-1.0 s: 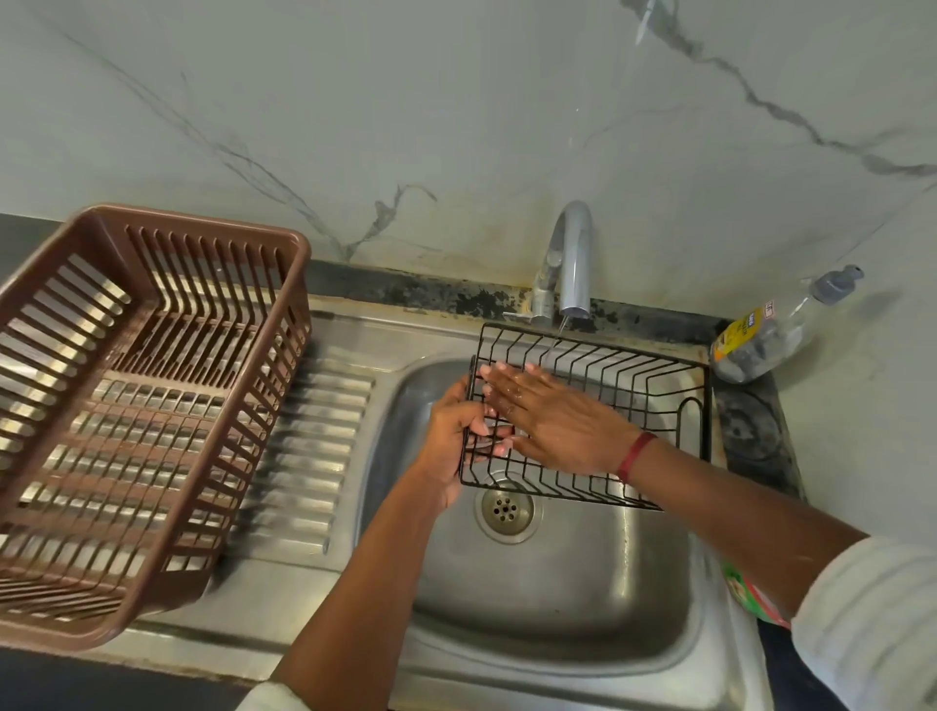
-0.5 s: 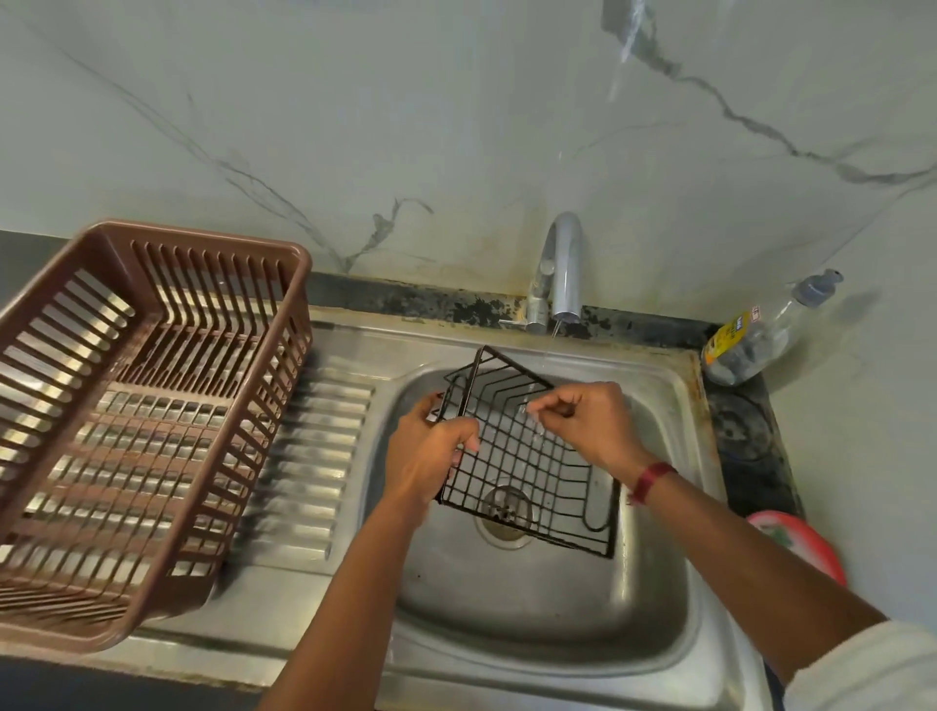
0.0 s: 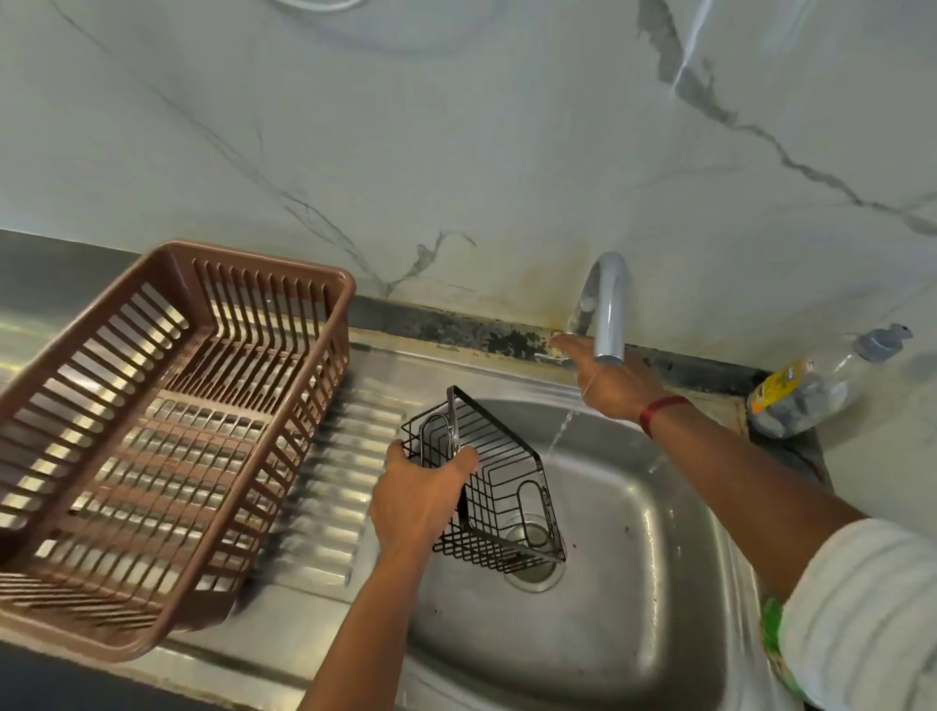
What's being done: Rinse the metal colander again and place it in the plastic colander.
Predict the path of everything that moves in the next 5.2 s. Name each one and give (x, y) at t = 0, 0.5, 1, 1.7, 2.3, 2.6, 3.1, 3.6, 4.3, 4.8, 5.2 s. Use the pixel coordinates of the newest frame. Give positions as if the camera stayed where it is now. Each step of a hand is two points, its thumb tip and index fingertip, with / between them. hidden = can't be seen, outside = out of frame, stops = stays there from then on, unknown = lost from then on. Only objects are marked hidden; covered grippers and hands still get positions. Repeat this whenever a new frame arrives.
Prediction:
black wire metal colander basket: (486, 484) (475, 483) (487, 490) (511, 518) (540, 564) (542, 575) (548, 561) (535, 543) (453, 509) (427, 488) (360, 455)
left hand: (474, 450)/(399, 440) (476, 449)/(394, 439) (486, 463)/(408, 463) (529, 511)/(450, 520) (537, 561)/(458, 561) (462, 537)/(487, 556) (472, 606)/(486, 554) (541, 512)/(539, 512) (446, 436)/(475, 457) (366, 396)/(381, 394) (287, 363)/(326, 358)
right hand: (593, 383)/(553, 340) (576, 359)/(571, 347) (585, 392)/(587, 363) (590, 501)/(609, 480) (587, 595)/(600, 570) (594, 625)/(609, 529) (601, 585)/(631, 504) (517, 543)/(583, 468) (550, 492)/(507, 487) (522, 521)/(491, 499) (437, 454)/(463, 423)

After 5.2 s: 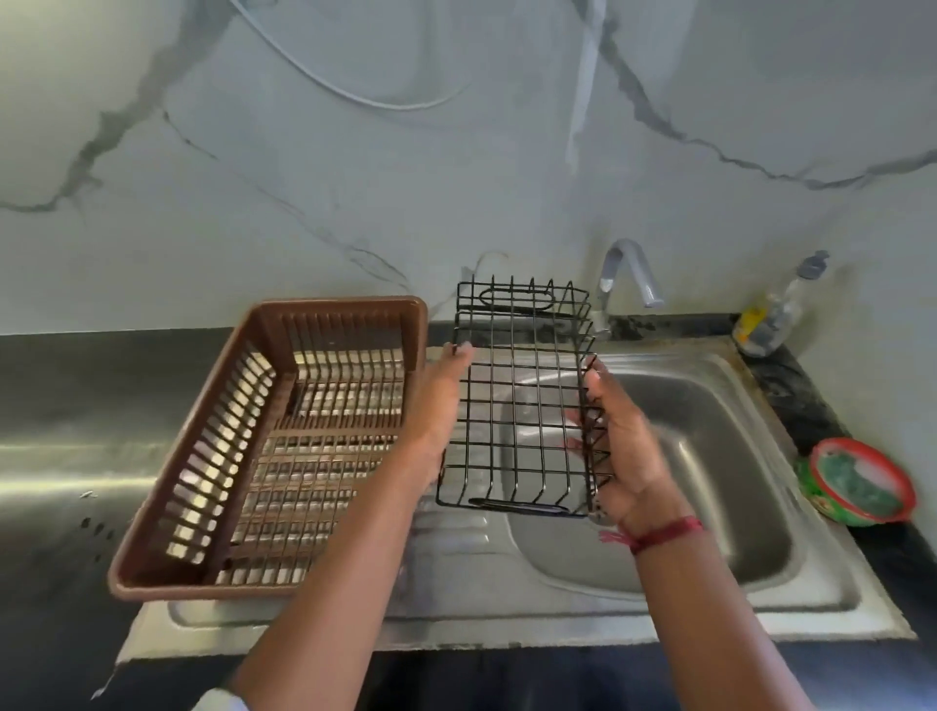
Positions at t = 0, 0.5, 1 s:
black wire metal colander basket: (521, 399) (351, 398) (287, 442)
left hand: (471, 339)/(467, 345) (265, 343)/(288, 356) (231, 391)/(241, 389)
right hand: (587, 374)/(580, 364) (386, 356)/(404, 325) (311, 407)/(359, 390)

